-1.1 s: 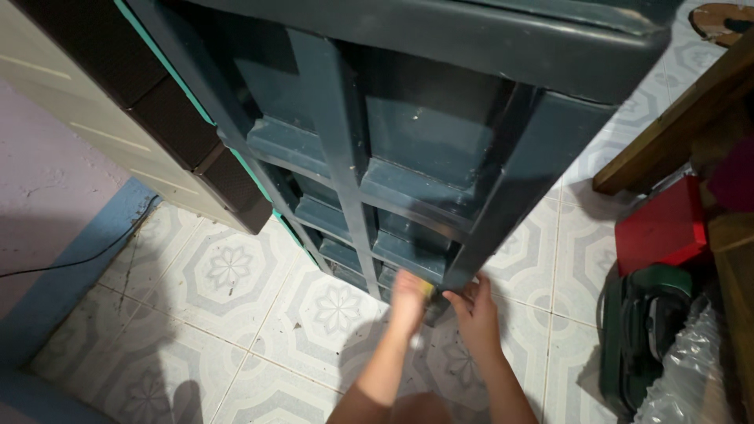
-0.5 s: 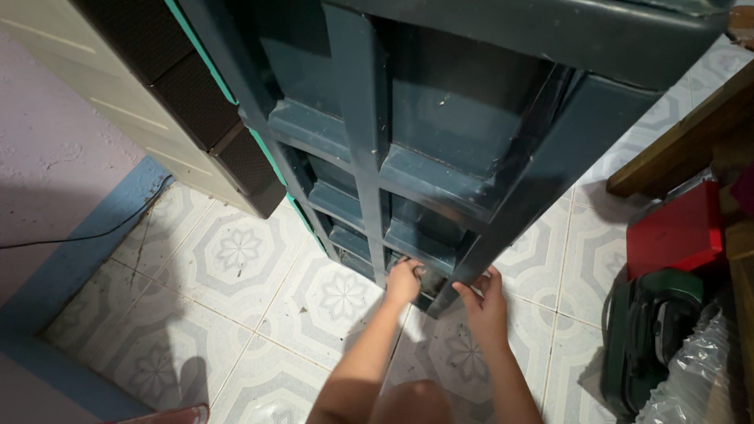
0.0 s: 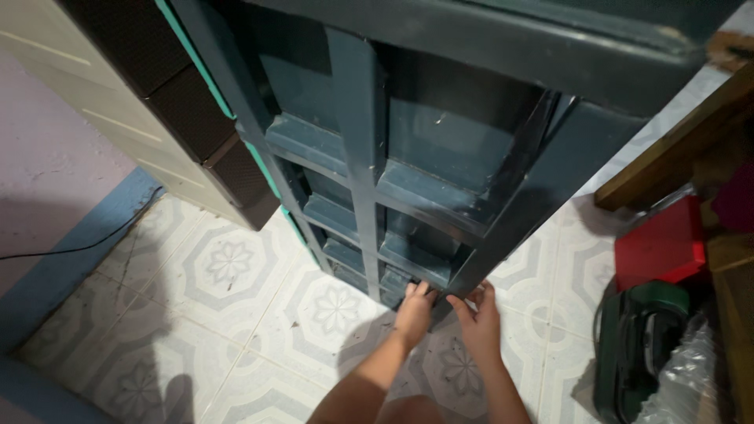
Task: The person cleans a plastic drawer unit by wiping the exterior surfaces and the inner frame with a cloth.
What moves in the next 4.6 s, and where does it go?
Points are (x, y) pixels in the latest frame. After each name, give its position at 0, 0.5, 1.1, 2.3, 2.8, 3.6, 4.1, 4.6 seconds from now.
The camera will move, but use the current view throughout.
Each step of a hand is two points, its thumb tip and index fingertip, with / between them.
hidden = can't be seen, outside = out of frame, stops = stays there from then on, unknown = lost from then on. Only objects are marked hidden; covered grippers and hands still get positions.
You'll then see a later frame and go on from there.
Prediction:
yellow cleaning cloth: (422, 290) (413, 285) (425, 284) hidden (339, 236) (359, 268) (357, 253) (368, 261)
left hand: (426, 304)/(439, 291) (404, 310)/(413, 301) (430, 310)/(437, 293) (331, 256)/(328, 242) (353, 248)/(353, 234) (362, 271)/(361, 258) (358, 252)/(352, 242) (371, 272)/(373, 260)
right hand: (452, 296)/(475, 275) (451, 293)/(473, 275) (453, 293)/(473, 274) (466, 275)/(471, 272) (467, 257)/(474, 252) (472, 249)/(480, 243) (481, 248)/(484, 243) (476, 252)/(482, 244)

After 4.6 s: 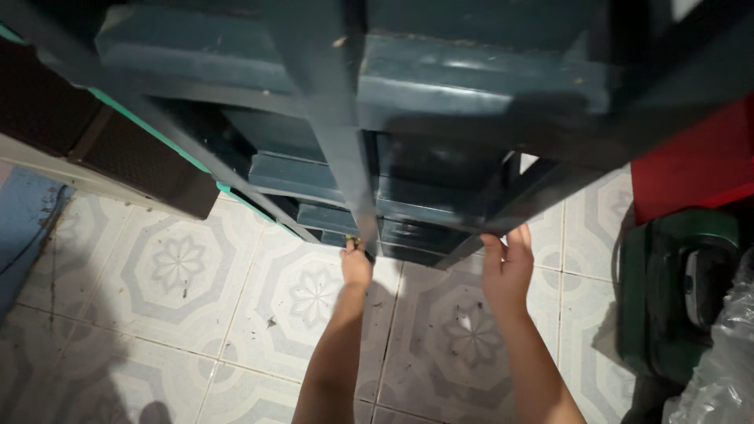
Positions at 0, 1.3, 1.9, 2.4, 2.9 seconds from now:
yellow cleaning cloth: (353, 243) (419, 295) (421, 310) (419, 266) (325, 243)
left hand: (358, 256)/(358, 241) (413, 276)/(416, 279) (416, 293)/(414, 285) (421, 278)/(417, 261) (351, 237)/(347, 235)

